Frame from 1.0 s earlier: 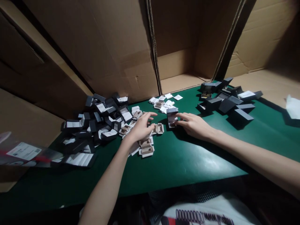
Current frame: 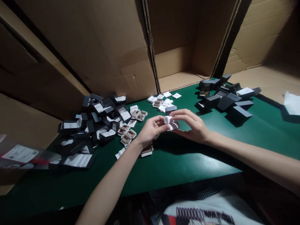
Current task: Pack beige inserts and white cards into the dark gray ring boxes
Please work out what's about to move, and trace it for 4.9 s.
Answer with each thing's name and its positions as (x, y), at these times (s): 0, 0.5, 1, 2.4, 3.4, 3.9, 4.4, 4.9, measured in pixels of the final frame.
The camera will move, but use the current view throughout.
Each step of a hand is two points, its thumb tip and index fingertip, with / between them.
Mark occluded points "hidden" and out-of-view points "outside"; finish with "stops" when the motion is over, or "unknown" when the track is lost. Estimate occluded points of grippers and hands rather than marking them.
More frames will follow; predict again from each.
dark gray ring box: (171, 111) (171, 111) (171, 115) (172, 122) stops
beige and white ring insert: (172, 123) (172, 124) (174, 120) (168, 127) (171, 128) (171, 127) (173, 128) (174, 129)
left hand: (173, 127)/(169, 123) (171, 127)/(168, 118) (167, 128)/(171, 126) (171, 131)/(171, 123) (169, 131)/(171, 129) (172, 133)/(171, 131) (170, 131)/(172, 130) (173, 133)/(174, 134)
right hand: (174, 129)/(171, 121) (177, 131)/(174, 121) (179, 124)/(175, 120) (177, 126)/(173, 126) (177, 126)/(175, 128) (177, 126)/(178, 129) (177, 126)/(176, 127) (175, 127)/(175, 126)

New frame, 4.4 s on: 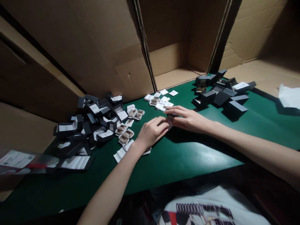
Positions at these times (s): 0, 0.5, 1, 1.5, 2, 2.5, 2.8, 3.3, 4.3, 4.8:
left hand: (167, 129)/(169, 128) (170, 131)/(171, 131) (173, 132)/(170, 125) (173, 132)/(170, 123) (173, 133)/(169, 124) (168, 129)/(165, 122) (169, 128)/(168, 126) (169, 128)/(168, 128) (145, 119)/(149, 116) (161, 123)/(163, 117)
right hand: (174, 124)/(173, 125) (172, 125)/(172, 124) (171, 121)/(173, 122) (170, 118)/(171, 119) (170, 119)/(171, 120) (173, 127)/(170, 126) (173, 126)/(168, 125) (175, 125)/(167, 126) (179, 108)/(173, 106) (174, 113)/(170, 110)

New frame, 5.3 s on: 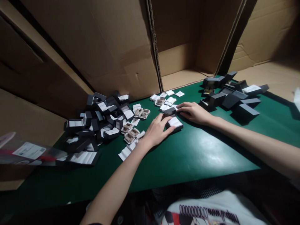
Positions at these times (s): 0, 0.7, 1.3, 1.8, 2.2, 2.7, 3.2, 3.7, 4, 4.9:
dark gray ring box: (173, 119) (172, 119) (172, 120) (171, 120) (173, 120) (176, 124) (179, 127) (179, 129) (179, 130) (176, 127)
beige and white ring insert: (175, 122) (174, 122) (174, 123) (174, 122) (175, 125) (179, 128) (182, 131) (181, 134) (181, 134) (177, 130)
white lid card: (175, 108) (177, 111) (181, 115) (184, 115) (179, 115) (176, 121) (176, 124) (176, 126) (176, 125) (173, 123)
left hand: (175, 127)/(174, 119) (174, 125)/(172, 119) (174, 125)/(172, 119) (174, 125)/(172, 119) (175, 128)/(172, 124) (179, 133)/(168, 126) (181, 134)/(168, 127) (175, 128)/(167, 124) (176, 127)/(168, 122) (172, 125)/(171, 117)
right hand: (181, 113)/(177, 113) (181, 114)/(180, 115) (180, 118)/(179, 113) (183, 114)/(184, 110) (183, 113)/(182, 111) (180, 119)/(180, 118) (177, 121)/(177, 116) (176, 124)/(175, 120) (177, 128)/(172, 121) (180, 126)/(177, 122)

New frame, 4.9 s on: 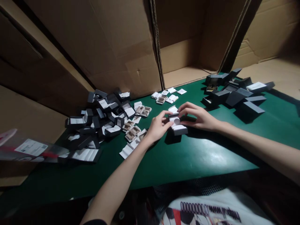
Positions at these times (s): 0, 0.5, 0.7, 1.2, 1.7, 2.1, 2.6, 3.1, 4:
dark gray ring box: (178, 125) (177, 126) (177, 125) (180, 126) (179, 124) (178, 120) (176, 116) (167, 118) (170, 122)
beige and white ring insert: (179, 128) (178, 128) (178, 129) (182, 128) (181, 127) (181, 125) (177, 123) (168, 122) (171, 124)
white lid card: (175, 121) (175, 122) (175, 122) (177, 122) (175, 120) (176, 117) (179, 118) (182, 122) (179, 110)
left hand: (173, 123)/(173, 115) (173, 125)/(176, 113) (172, 126)/(175, 113) (174, 127)/(176, 113) (173, 125)/(173, 114) (174, 122)/(173, 111) (175, 116)/(170, 110) (164, 109)/(167, 106) (167, 116)/(166, 114)
right hand: (182, 123)/(179, 119) (183, 125)/(177, 122) (183, 124)/(177, 123) (185, 124)/(177, 121) (184, 122)/(176, 120) (181, 118)/(176, 117) (180, 115)/(176, 109) (178, 121)/(179, 114) (183, 112)/(182, 108)

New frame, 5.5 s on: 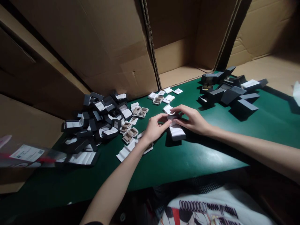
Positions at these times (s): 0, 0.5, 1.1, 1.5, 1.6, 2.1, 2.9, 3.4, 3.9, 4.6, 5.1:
dark gray ring box: (176, 128) (175, 129) (177, 133) (137, 108) (127, 110) (123, 108) (126, 107) stops
beige and white ring insert: (177, 132) (176, 134) (177, 138) (141, 110) (131, 113) (126, 113) (128, 109) stops
dark gray ring box: (203, 101) (203, 101) (203, 101) (203, 101) (203, 101) (203, 101) (203, 99) (183, 109) (182, 106) (181, 102) (174, 108)
white creased card: (168, 109) (168, 109) (168, 109) (168, 109) (168, 109) (168, 109) (168, 109) (168, 109) (168, 109) (164, 112) (157, 116)
left hand: (172, 122)/(171, 117) (169, 125)/(171, 119) (171, 128)/(173, 124) (133, 107)/(130, 104) (125, 108)/(122, 104) (124, 113)/(119, 100) (126, 112)/(128, 100) (155, 119)/(162, 118) (155, 121)/(163, 121) (168, 127)/(168, 115) (157, 119)/(158, 121)
right hand: (175, 120)/(170, 113) (175, 124)/(173, 121) (176, 125)/(176, 124) (175, 122)/(172, 117) (175, 122)/(172, 118) (176, 123)/(172, 120) (208, 99)/(208, 100) (184, 124)/(175, 124) (186, 113)/(182, 112) (188, 110)/(184, 111) (183, 116)/(179, 118)

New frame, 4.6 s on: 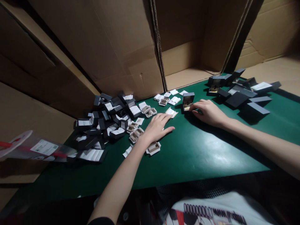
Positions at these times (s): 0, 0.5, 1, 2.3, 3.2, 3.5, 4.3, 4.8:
dark gray ring box: (188, 103) (181, 110) (180, 111) (180, 110) (179, 111) (179, 113) stops
white creased card: (171, 113) (164, 117) (163, 115) (180, 116) stops
left hand: (174, 128)/(174, 116) (163, 120)/(163, 122) (158, 115)/(159, 116) (177, 128)/(180, 121) (176, 129)/(180, 124) (175, 130)/(178, 126) (176, 129)/(177, 126) (176, 129)/(176, 127)
right hand: (194, 112)/(190, 112) (189, 117)/(185, 120) (189, 119)/(185, 121) (187, 116)/(185, 117) (190, 116)/(182, 116) (188, 120)/(180, 121) (188, 120)/(178, 119) (186, 120)/(178, 120)

